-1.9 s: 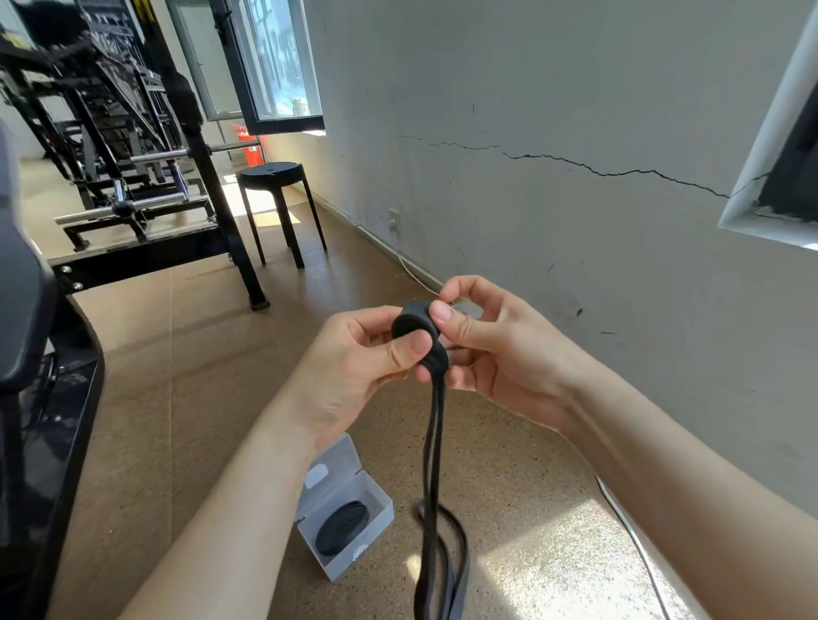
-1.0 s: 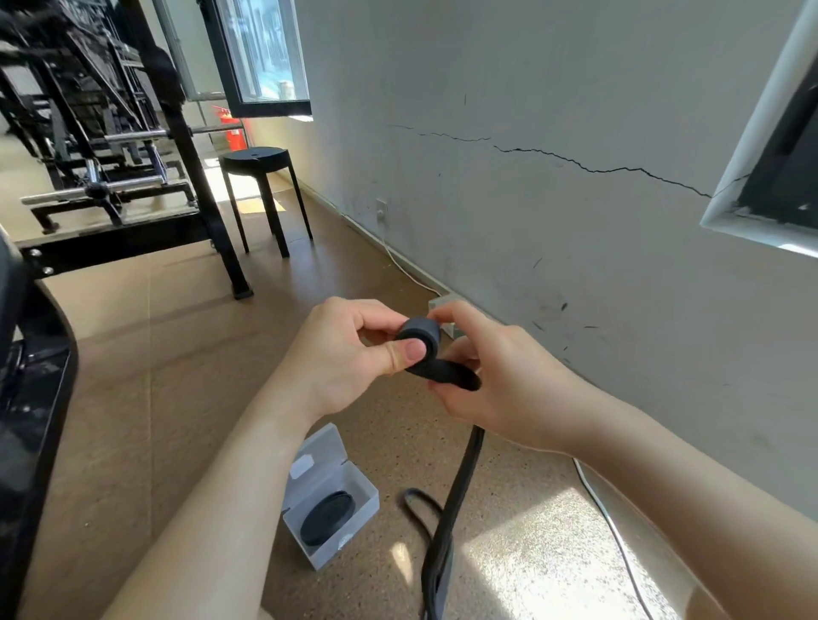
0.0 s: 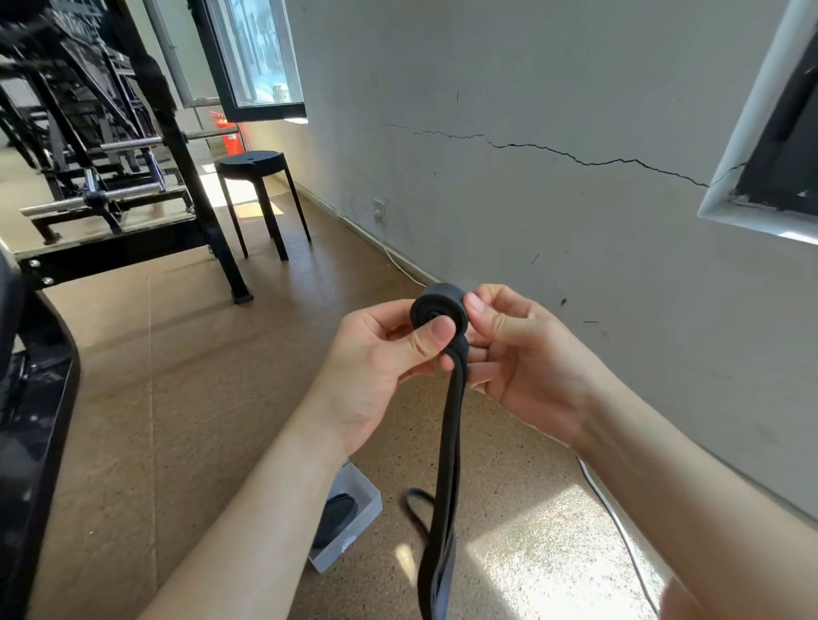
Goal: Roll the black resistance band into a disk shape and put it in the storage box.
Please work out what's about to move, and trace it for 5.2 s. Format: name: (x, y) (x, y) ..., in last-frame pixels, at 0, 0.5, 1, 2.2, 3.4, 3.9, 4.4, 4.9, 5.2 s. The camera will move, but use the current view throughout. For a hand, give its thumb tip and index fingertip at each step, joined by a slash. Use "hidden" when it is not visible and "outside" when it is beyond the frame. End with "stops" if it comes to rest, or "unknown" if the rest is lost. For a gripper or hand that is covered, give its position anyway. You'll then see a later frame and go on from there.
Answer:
black resistance band: (442, 317) (422, 336) (427, 355) (418, 317) (437, 316) (418, 359) (439, 332) (432, 339) (447, 332)
left hand: (457, 326)/(465, 320) (429, 332)/(427, 332) (427, 365)/(429, 352) (426, 319)/(430, 325) (449, 323)/(444, 324) (423, 374)/(430, 351) (438, 343)/(441, 293) (470, 363)/(439, 297) (492, 368)/(465, 291)
right hand: (457, 310)/(479, 307) (409, 394)/(416, 308) (432, 331)/(432, 313) (433, 369)/(433, 312) (442, 334)/(431, 309) (428, 366)/(439, 312) (437, 358)/(478, 297) (449, 350)/(454, 309) (453, 337)/(463, 310)

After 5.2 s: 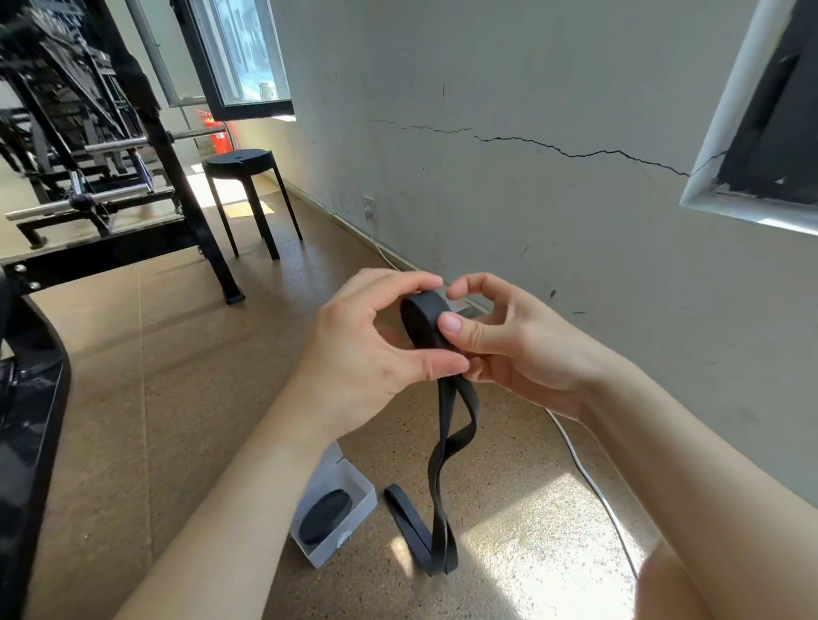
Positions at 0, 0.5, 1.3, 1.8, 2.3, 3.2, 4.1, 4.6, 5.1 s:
black resistance band: (427, 322) (426, 337) (423, 334) (410, 333) (430, 315) (437, 365) (436, 371) (427, 360) (456, 348)
left hand: (469, 356)/(444, 282) (422, 338)/(419, 300) (419, 350)/(409, 311) (392, 338)/(397, 317) (418, 320)/(414, 296) (429, 380)/(436, 357) (442, 372)/(440, 352) (417, 365)/(428, 347) (446, 365)/(451, 330)
right hand: (432, 327)/(443, 301) (440, 318)/(407, 322) (447, 314)/(404, 295) (432, 315)/(413, 312) (436, 318)/(431, 298) (428, 366)/(430, 353) (424, 369)/(445, 363) (431, 347)/(434, 342) (451, 324)/(462, 334)

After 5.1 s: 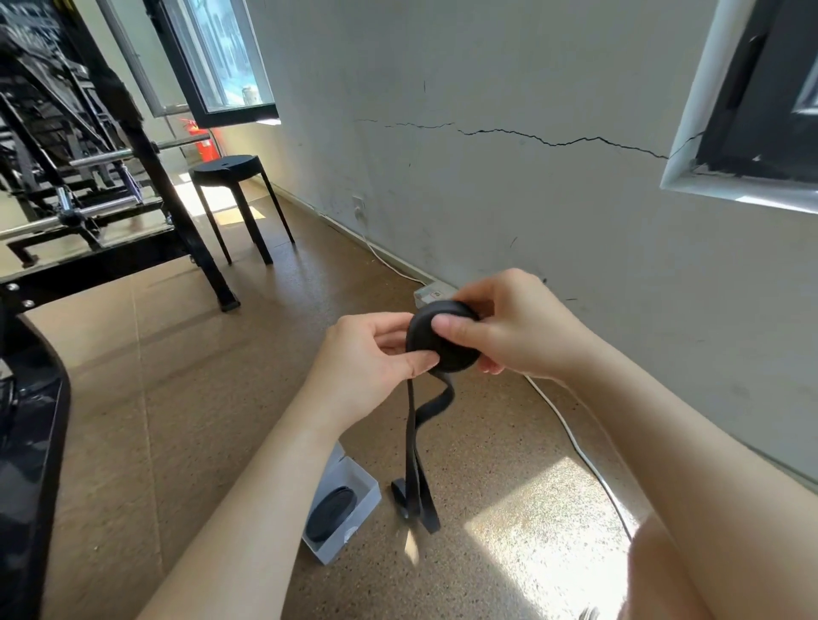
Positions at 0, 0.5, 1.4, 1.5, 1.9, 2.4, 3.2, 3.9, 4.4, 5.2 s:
black resistance band: (442, 339) (551, 233) (474, 301) (469, 305) (446, 312) (425, 353) (435, 378) (430, 361) (437, 352) (435, 350)
left hand: (433, 356)/(436, 322) (429, 409)/(411, 419) (450, 306)/(447, 272) (449, 314)/(445, 279) (428, 321)/(430, 288) (410, 348)/(429, 316) (424, 369)/(438, 286) (416, 353)/(422, 329) (422, 352)/(411, 329) (415, 349)/(410, 324)
right hand: (436, 316)/(447, 325) (570, 215)/(554, 218) (479, 279)/(471, 280) (472, 283)/(466, 285) (450, 296)/(457, 306) (432, 345)/(433, 335) (421, 373)/(424, 358) (435, 355)/(435, 342) (437, 343)/(435, 330) (443, 327)/(443, 316)

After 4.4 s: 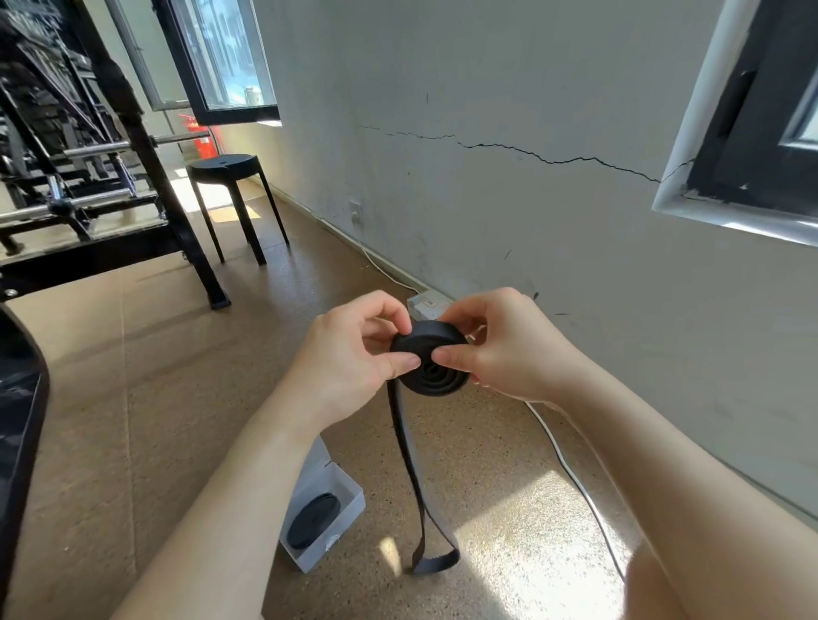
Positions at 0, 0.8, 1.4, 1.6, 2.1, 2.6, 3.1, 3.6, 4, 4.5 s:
black resistance band: (431, 360) (429, 359) (435, 358) (430, 349) (434, 337) (429, 369) (426, 345) (429, 367) (424, 346) (424, 371)
left hand: (416, 360)/(406, 337) (409, 357)/(405, 332) (421, 355)/(410, 332) (412, 352)/(394, 329) (416, 335)/(397, 317) (410, 359)/(422, 339) (408, 347)/(397, 321) (417, 362)/(419, 339) (403, 353)/(392, 325) (407, 361)/(417, 333)
right hand: (431, 352)/(429, 339) (437, 336)/(438, 325) (435, 342)/(434, 324) (432, 333)/(433, 318) (444, 315)/(443, 304) (431, 358)/(425, 334) (434, 330)/(436, 315) (425, 352)/(419, 334) (432, 327)/(431, 312) (420, 368)/(423, 352)

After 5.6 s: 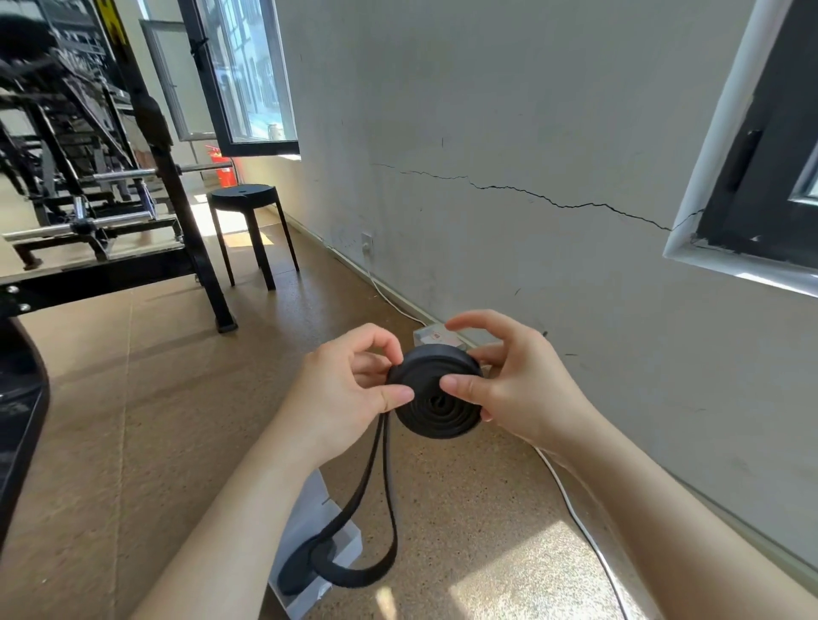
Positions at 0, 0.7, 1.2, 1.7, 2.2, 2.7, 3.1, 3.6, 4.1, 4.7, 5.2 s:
black resistance band: (436, 392) (442, 414) (432, 420) (433, 390) (433, 424) (437, 404) (423, 417) (429, 408) (426, 436) (431, 433) (426, 420)
left hand: (409, 392)/(402, 367) (428, 395)/(409, 379) (414, 404)/(414, 387) (405, 388)/(402, 359) (414, 402)/(429, 375) (410, 396)/(398, 376) (399, 399)/(399, 382) (414, 394)/(404, 377) (411, 411)/(420, 394) (424, 407)/(416, 394) (408, 401)/(404, 388)
right hand: (437, 382)/(443, 325) (446, 378)/(446, 344) (426, 409)/(425, 385) (443, 366)/(445, 353) (427, 406)/(423, 380) (446, 392)/(457, 376) (435, 411)/(437, 382) (436, 393)/(451, 380) (419, 411)/(417, 389) (420, 414)/(424, 392) (430, 408)/(425, 386)

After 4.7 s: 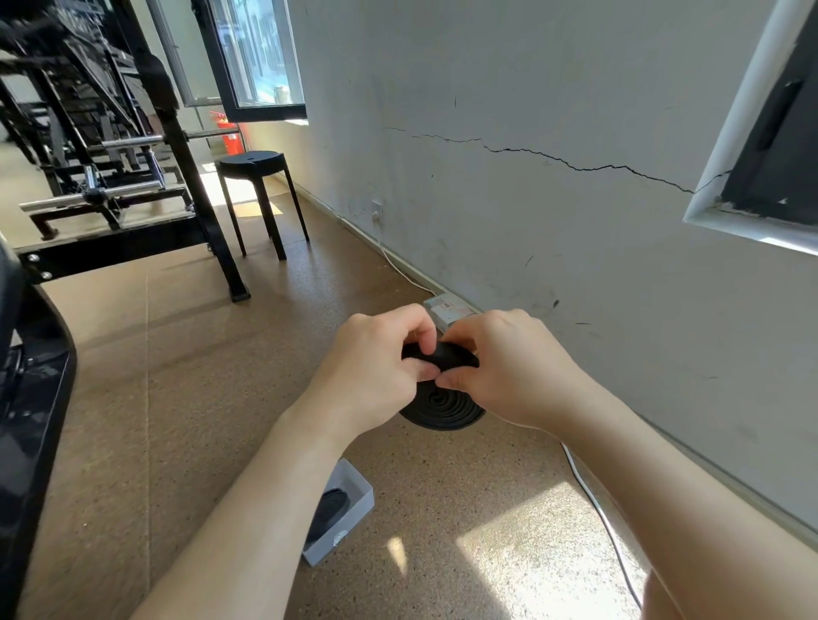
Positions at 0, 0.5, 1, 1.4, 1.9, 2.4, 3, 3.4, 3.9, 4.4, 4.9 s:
black resistance band: (441, 390) (437, 377) (440, 377) (429, 386) (432, 376) (444, 349) (444, 317) (430, 388) (439, 390) (438, 390) (438, 372)
left hand: (435, 366)/(427, 352) (419, 360)/(415, 346) (434, 363)/(418, 343) (414, 368)/(413, 350) (419, 352)/(409, 334) (410, 342)/(424, 290) (408, 316)/(403, 270) (418, 369)/(449, 314) (427, 375)/(447, 320) (423, 356)/(431, 318) (430, 396)/(445, 294)
right hand: (431, 372)/(435, 351) (441, 366)/(436, 345) (449, 347)/(444, 334) (429, 377)/(428, 354) (444, 357)/(445, 345) (466, 329)/(461, 320) (476, 308)/(468, 305) (454, 351)/(453, 296) (436, 356)/(441, 319) (438, 340)/(444, 332) (450, 323)/(467, 316)

